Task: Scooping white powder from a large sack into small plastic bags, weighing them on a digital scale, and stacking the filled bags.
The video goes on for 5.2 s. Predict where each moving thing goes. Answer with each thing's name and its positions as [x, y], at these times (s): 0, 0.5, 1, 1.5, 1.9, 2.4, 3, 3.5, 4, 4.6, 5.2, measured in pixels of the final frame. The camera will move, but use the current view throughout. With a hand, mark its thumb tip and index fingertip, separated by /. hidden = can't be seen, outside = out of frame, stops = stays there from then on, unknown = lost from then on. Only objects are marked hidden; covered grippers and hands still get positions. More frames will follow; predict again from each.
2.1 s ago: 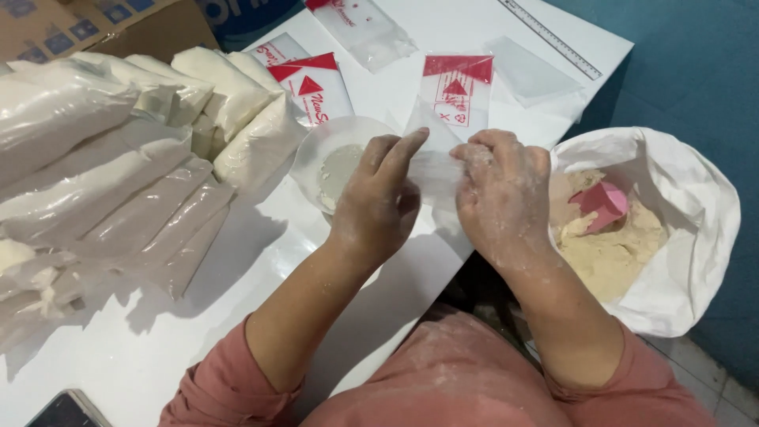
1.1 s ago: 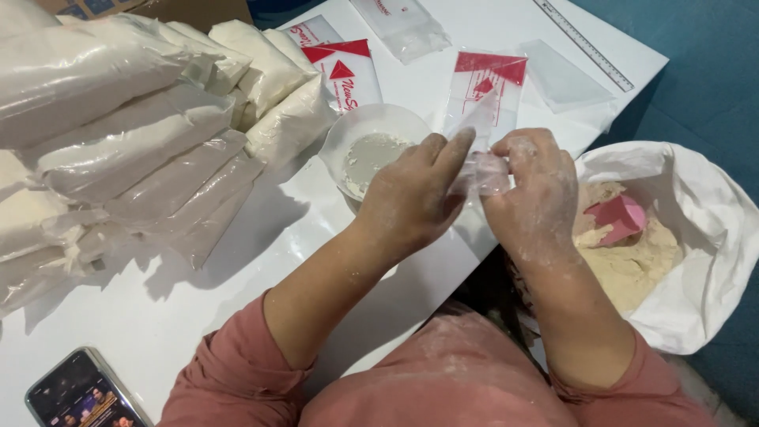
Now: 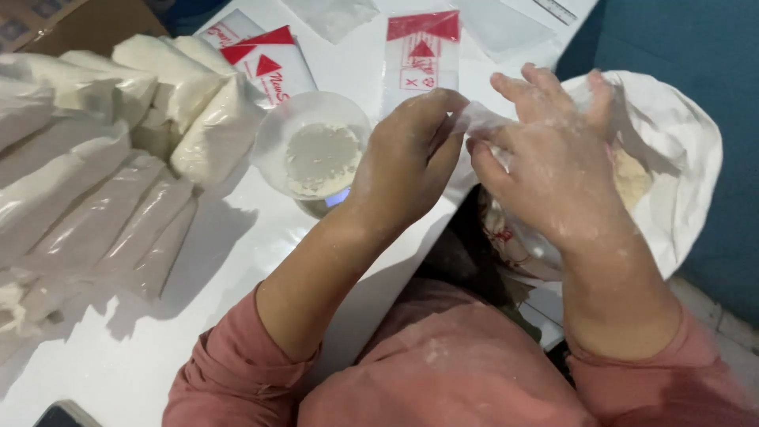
small clear plastic bag: [477, 123] [640, 150] [562, 203] [567, 193] [574, 168] [566, 174] [555, 185] [547, 200] [557, 177] [553, 179] [550, 184]
clear plastic scoop: hidden hidden hidden hidden hidden [593, 186] [609, 175] [574, 180] [606, 154] [589, 172] [575, 186]
left hand: [450, 135]/[466, 121] [643, 117]/[633, 124] [570, 182]/[556, 181] [568, 170]/[558, 167] [578, 152]/[558, 147] [570, 150]/[553, 150] [562, 158]/[548, 160] [545, 168]/[540, 170] [547, 159]/[541, 162] [548, 161]/[542, 165] [544, 165]/[541, 165]
right hand: [481, 140]/[479, 146] [642, 163]/[632, 153] [525, 183]/[520, 175] [545, 173]/[548, 176] [540, 206]/[539, 207] [604, 172]/[597, 182] [641, 157]/[625, 168] [560, 172]/[571, 176] [614, 147]/[625, 146] [537, 217]/[537, 215] [598, 179]/[586, 190]

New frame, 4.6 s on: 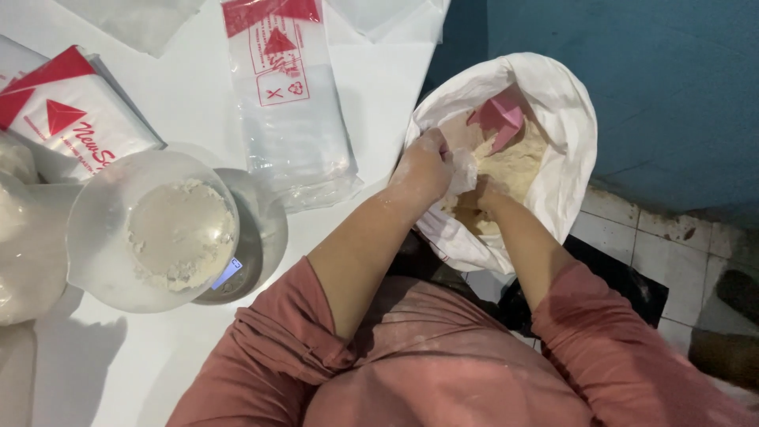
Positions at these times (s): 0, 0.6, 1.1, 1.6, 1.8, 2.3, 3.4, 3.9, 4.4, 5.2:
small clear plastic bag: [460, 176] [459, 180] [459, 178] [458, 182] [457, 181] [456, 184] [452, 173] [449, 180] [456, 173] [449, 194]
clear plastic scoop: [498, 152] [491, 161] [488, 172] [475, 168] [505, 147] hidden [501, 164] [482, 182] [476, 160] hidden
left hand: [450, 157]/[445, 160] [447, 160]/[445, 160] [450, 162]/[449, 158] [440, 168]/[444, 162] [439, 165]/[444, 161] [445, 156]/[448, 151] [446, 166]/[444, 128] [447, 176]/[446, 128] [453, 171]/[454, 129] [432, 186]/[430, 189]
right hand: [461, 201]/[464, 194] [512, 150]/[503, 163] [505, 148]/[507, 158] [461, 168]/[480, 149] [505, 141]/[527, 129] [456, 212]/[458, 200] [534, 150]/[524, 161] [498, 161]/[500, 166] [476, 154]/[483, 141] [462, 151]/[469, 150]

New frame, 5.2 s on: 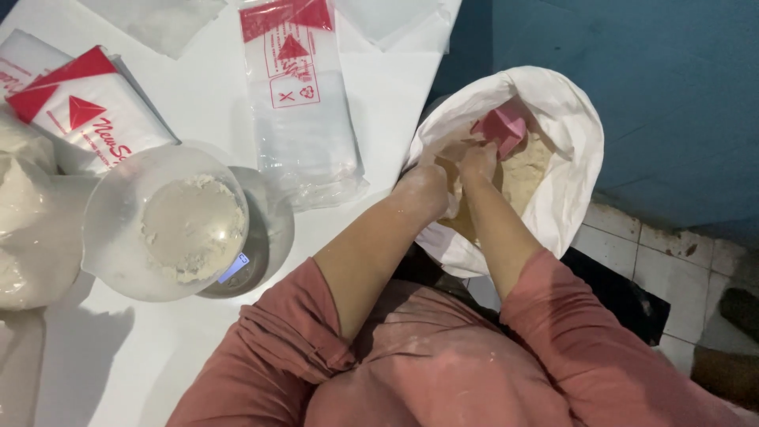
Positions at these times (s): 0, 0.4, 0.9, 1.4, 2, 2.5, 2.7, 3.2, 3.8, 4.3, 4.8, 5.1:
small clear plastic bag: [451, 202] [450, 202] [458, 193] [457, 191] [454, 193] [458, 188] [458, 189] [449, 209] [455, 201] [453, 200] [450, 202] [457, 195]
clear plastic scoop: hidden hidden [485, 160] [492, 182] [479, 180] [471, 180] [489, 156] [479, 158] [472, 159] [497, 185] [479, 190] [468, 176]
left hand: [434, 194]/[432, 196] [447, 189]/[439, 193] [445, 169]/[451, 173] [451, 163]/[455, 167] [454, 171]/[455, 162] [453, 173]/[443, 148] [449, 181]/[442, 166] [446, 202]/[439, 189] [450, 173]/[452, 176] [452, 164]/[453, 166] [452, 165]/[456, 161] [458, 176]/[461, 160]
right hand: [464, 161]/[471, 160] [454, 170]/[467, 161] [505, 157]/[504, 159] [515, 168]/[515, 167] [483, 163]/[485, 162] [474, 167]/[478, 158] [507, 141]/[510, 139] [471, 170]/[479, 162] [489, 147]/[482, 153] [522, 167]/[517, 171] [496, 168]/[498, 166] [472, 170]/[478, 165]

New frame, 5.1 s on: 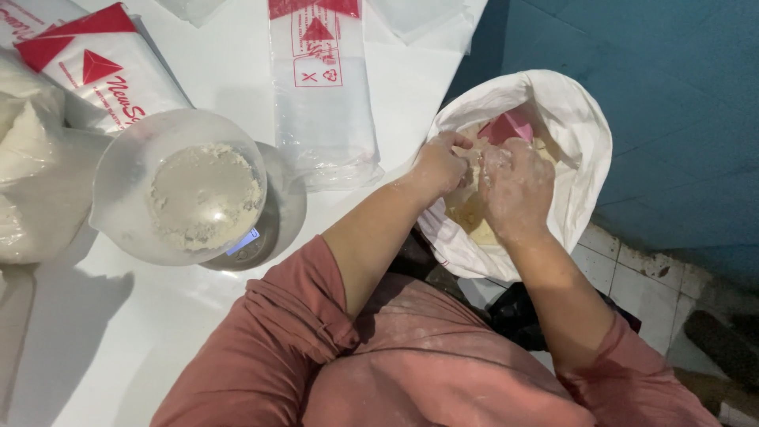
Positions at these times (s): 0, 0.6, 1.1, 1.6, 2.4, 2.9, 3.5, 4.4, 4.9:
small clear plastic bag: [464, 185] [464, 209] [452, 193] [463, 184] [458, 193] [467, 187] [463, 195] [463, 192] [459, 200]
clear plastic scoop: [478, 166] [477, 163] [488, 162] [501, 161] [494, 183] [488, 171] [472, 143] [490, 156] [495, 190]
left hand: [467, 166]/[471, 151] [444, 195]/[446, 193] [453, 180]/[449, 168] [454, 161]/[461, 149] [459, 156]/[462, 148] [459, 167]/[460, 161] [452, 179]/[446, 180] [456, 174]/[462, 171] [453, 180]/[460, 165]
right hand: [483, 160]/[489, 156] [500, 150]/[501, 150] [473, 169]/[473, 165] [521, 156]/[520, 159] [514, 167]/[516, 165] [487, 166]/[492, 163] [495, 137]/[501, 135] [515, 148]/[513, 156] [524, 177]/[518, 182]

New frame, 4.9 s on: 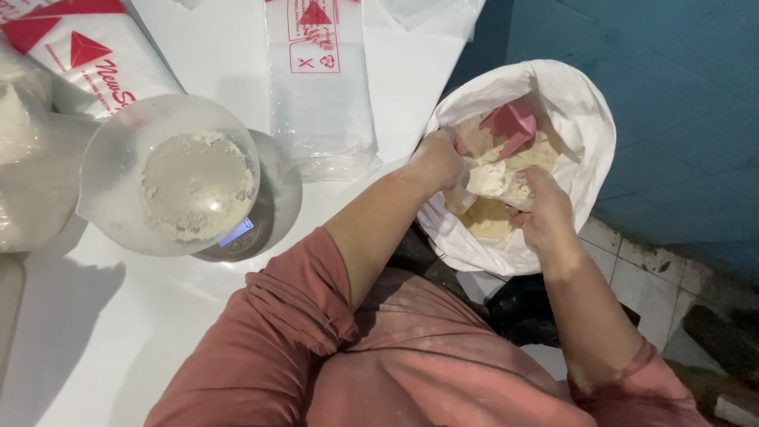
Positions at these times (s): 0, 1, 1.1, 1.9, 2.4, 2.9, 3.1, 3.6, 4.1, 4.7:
clear plastic scoop: [496, 184] [500, 148] [485, 153] [497, 155] [504, 157] [494, 185] [489, 179] [490, 174] [474, 139] [484, 156]
left hand: [453, 173]/[461, 158] [449, 178]/[442, 178] [447, 175]/[441, 179] [455, 167]/[456, 169] [451, 166]/[458, 162] [452, 168]/[460, 159] [456, 169]/[462, 160] [458, 166]/[461, 157] [449, 167]/[444, 169] [453, 166]/[451, 166]
right hand: [526, 171]/[520, 176] [520, 128]/[527, 132] [504, 127]/[514, 129] [465, 161]/[478, 157] [539, 146]/[538, 148] [522, 170]/[521, 170] [513, 163]/[516, 161] [498, 165]/[507, 155] [501, 127]/[510, 128] [475, 149]/[472, 152]

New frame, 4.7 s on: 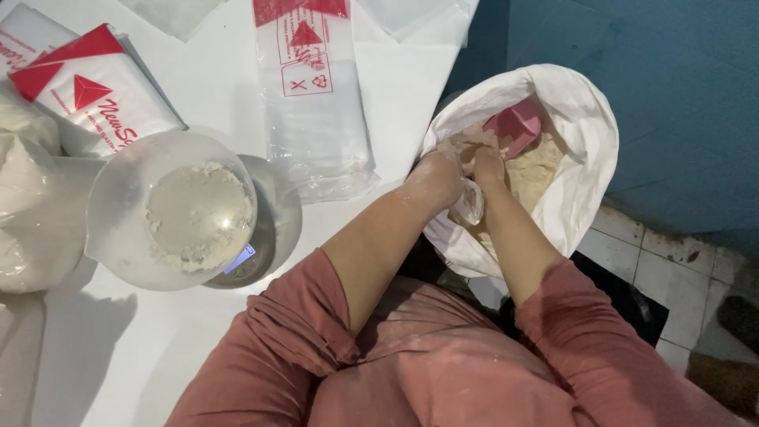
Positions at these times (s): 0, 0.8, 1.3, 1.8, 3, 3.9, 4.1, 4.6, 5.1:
small clear plastic bag: [468, 203] [468, 207] [467, 204] [477, 198] [475, 196] [476, 206] [475, 202] [474, 202] [489, 192]
clear plastic scoop: [488, 168] [504, 196] [482, 187] [507, 158] [500, 159] [494, 195] [492, 190] hidden hidden
left hand: [457, 178]/[455, 177] [464, 169]/[464, 160] [466, 177]/[467, 169] [467, 175]/[465, 169] [457, 172]/[461, 175] [464, 179]/[466, 173] [466, 176]/[464, 170] [458, 178]/[461, 169] [471, 165]/[480, 152]
right hand: [480, 156]/[478, 158] [534, 179]/[527, 185] [489, 183]/[493, 178] [538, 144]/[536, 142] [535, 145]/[524, 156] [496, 181]/[509, 174] [495, 183]/[508, 170] [480, 204]/[498, 209] [511, 191]/[513, 205]

